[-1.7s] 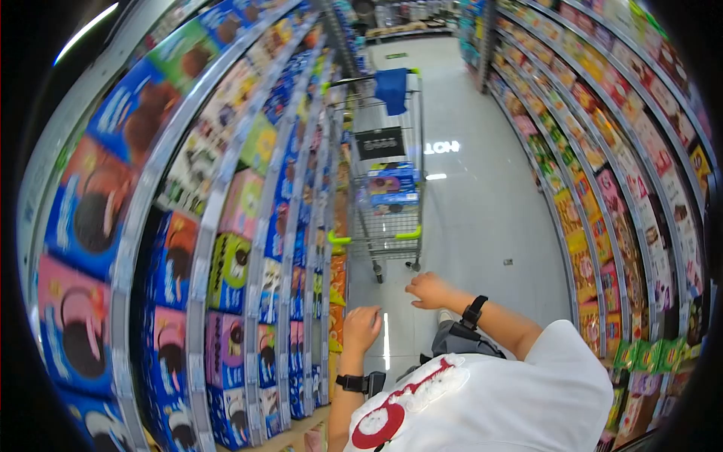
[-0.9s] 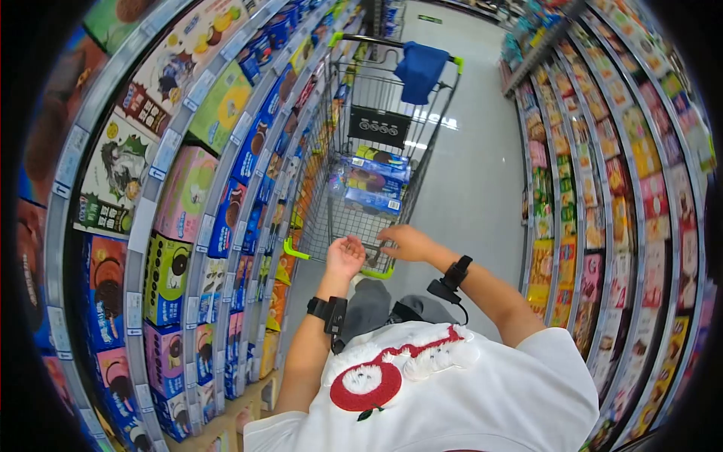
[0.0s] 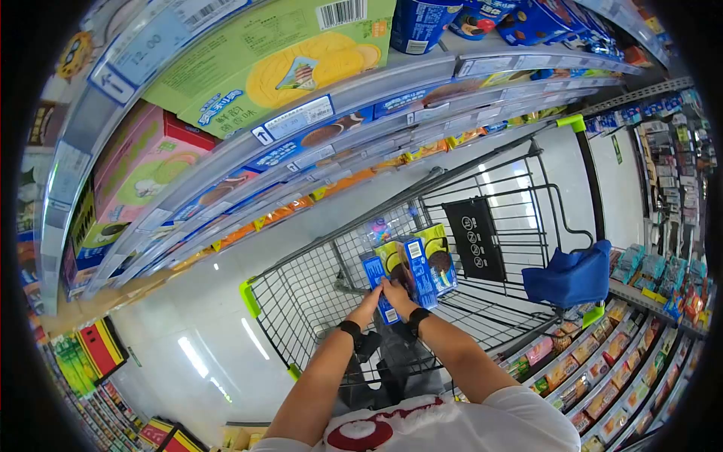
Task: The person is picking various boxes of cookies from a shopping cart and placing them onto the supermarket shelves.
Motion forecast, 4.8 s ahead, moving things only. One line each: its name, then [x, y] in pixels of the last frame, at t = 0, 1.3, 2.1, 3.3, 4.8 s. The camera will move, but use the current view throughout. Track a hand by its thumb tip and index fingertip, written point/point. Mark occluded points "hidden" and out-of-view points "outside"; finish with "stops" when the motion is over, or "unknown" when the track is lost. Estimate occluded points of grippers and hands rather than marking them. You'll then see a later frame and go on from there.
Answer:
blue birthday cake Oreo box: [384, 292] outside outside outside outside
left hand: [380, 284]/[374, 288] outside outside outside outside

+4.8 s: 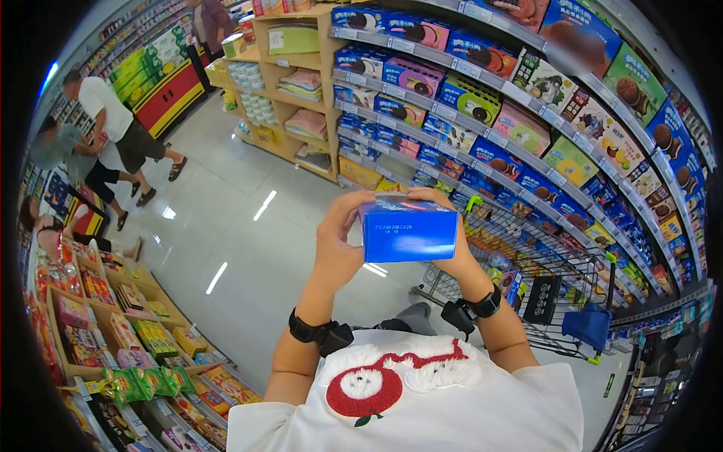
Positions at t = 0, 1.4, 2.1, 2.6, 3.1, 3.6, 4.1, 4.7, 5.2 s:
blue birthday cake Oreo box: [409, 229] [396, 240] [443, 205] [432, 118] [422, 93] [395, 83] [427, 80] [419, 90] [400, 84]
left hand: [389, 240]/[372, 197] [373, 249]/[360, 213] [435, 207]/[420, 172] [422, 125]/[408, 105] [397, 84]/[385, 52] [367, 68]/[367, 37] [367, 64]/[397, 74] [372, 82]/[384, 60] [363, 85]/[363, 61]
right hand: [404, 235]/[412, 197] [390, 251]/[401, 212] [451, 196]/[434, 188] [461, 145]/[463, 134] [452, 125]/[448, 121] [423, 115]/[443, 102] [448, 96]/[477, 83] [477, 109]/[486, 101] [437, 97]/[454, 91]

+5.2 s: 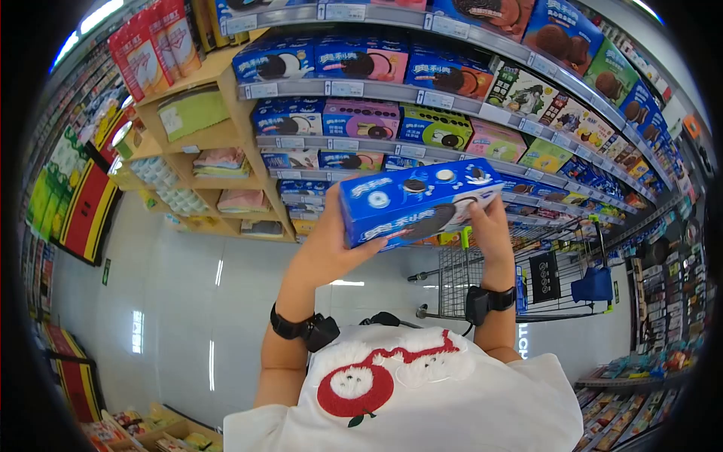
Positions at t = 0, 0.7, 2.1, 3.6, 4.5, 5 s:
blue birthday cake Oreo box: [420, 203] [316, 223] [277, 129] [285, 108] [291, 119] [291, 117]
left hand: [383, 240]/[355, 183] [284, 233]/[280, 215] [251, 143]/[245, 123] [253, 118]/[257, 100] [278, 127]/[280, 97] [282, 126]/[284, 95]
right hand: [466, 202]/[473, 175] [358, 203]/[373, 183] [309, 133]/[314, 113] [303, 117]/[313, 95] [306, 125]/[311, 98] [302, 124]/[310, 99]

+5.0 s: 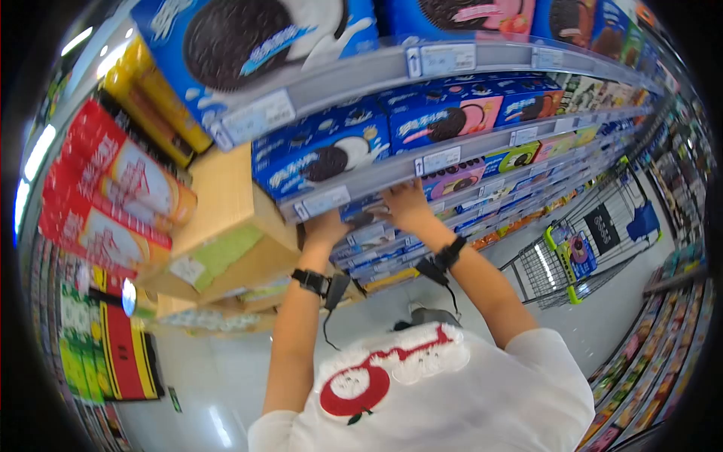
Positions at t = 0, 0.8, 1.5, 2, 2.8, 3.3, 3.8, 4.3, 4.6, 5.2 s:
green and blue matcha Oreo box: hidden [584, 250] [584, 250] [584, 250] [584, 249] [577, 257] [589, 243] [625, 233] [638, 286] [639, 363]
left hand: [356, 226]/[335, 185] [504, 265]/[512, 250] [583, 302]/[584, 295] [590, 234]/[596, 231] [593, 234]/[590, 228] [585, 239]/[577, 234] [598, 227]/[593, 221] [642, 235]/[642, 218] [658, 311]/[665, 298] [664, 378]/[658, 373]
right hand: [383, 215]/[380, 180] [527, 300]/[531, 289] [590, 310]/[592, 304] [610, 256]/[614, 252] [600, 249]/[599, 262] [595, 256]/[592, 269] [607, 248]/[603, 260] [639, 238]/[633, 237] [657, 283]/[649, 281] [657, 373]/[651, 365]

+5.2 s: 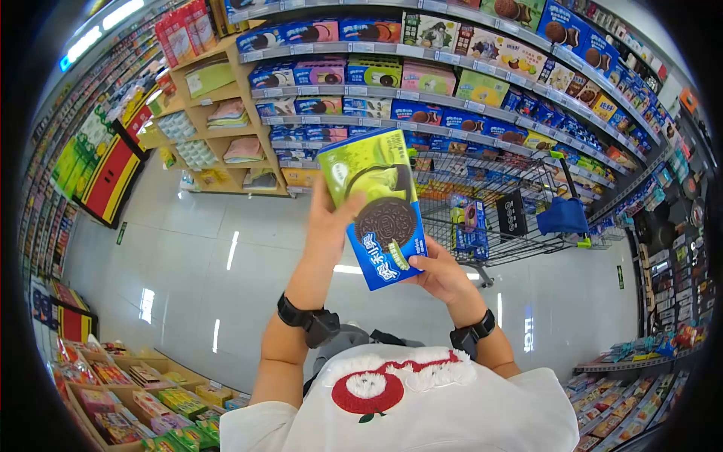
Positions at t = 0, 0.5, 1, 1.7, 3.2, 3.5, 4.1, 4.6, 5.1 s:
green and blue matcha Oreo box: [375, 208] [439, 236] [397, 208] [290, 131] [298, 95] [297, 93] [291, 91] [285, 102] [290, 109]
left hand: [364, 195]/[342, 162] [421, 289]/[408, 241] [352, 218]/[335, 196] [251, 122]/[256, 120] [279, 81]/[287, 81] [279, 79]/[286, 80] [272, 78]/[278, 77] [260, 88]/[264, 90] [263, 94]/[269, 97]
right hand: [412, 256]/[404, 236] [458, 272]/[445, 257] [434, 197]/[425, 192] [323, 106]/[321, 105] [341, 64]/[346, 61] [343, 65]/[348, 61] [340, 66]/[346, 61] [316, 65]/[321, 56] [308, 85]/[315, 84]

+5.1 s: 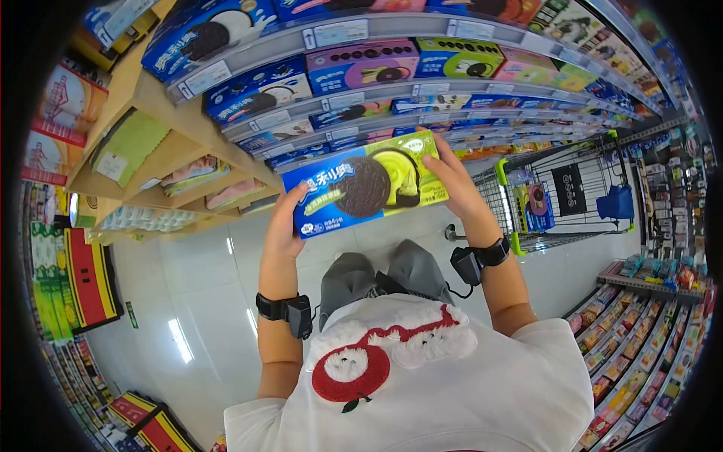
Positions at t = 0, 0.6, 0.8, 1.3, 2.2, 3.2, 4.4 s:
green and blue matcha Oreo box: [364, 184] [500, 225] [527, 230] [559, 235] [582, 240] [574, 229] [565, 297]
left hand: [302, 187]/[307, 175] [442, 214]/[446, 205] [474, 216]/[479, 207] [558, 249]/[552, 223] [561, 256]/[547, 221] [509, 222]/[517, 220] [562, 268]/[565, 247]
right hand: [426, 157]/[418, 133] [551, 196]/[529, 196] [574, 203]/[554, 202] [572, 204]/[564, 213] [617, 234]/[601, 201] [604, 271]/[627, 207] [582, 319]/[598, 274]

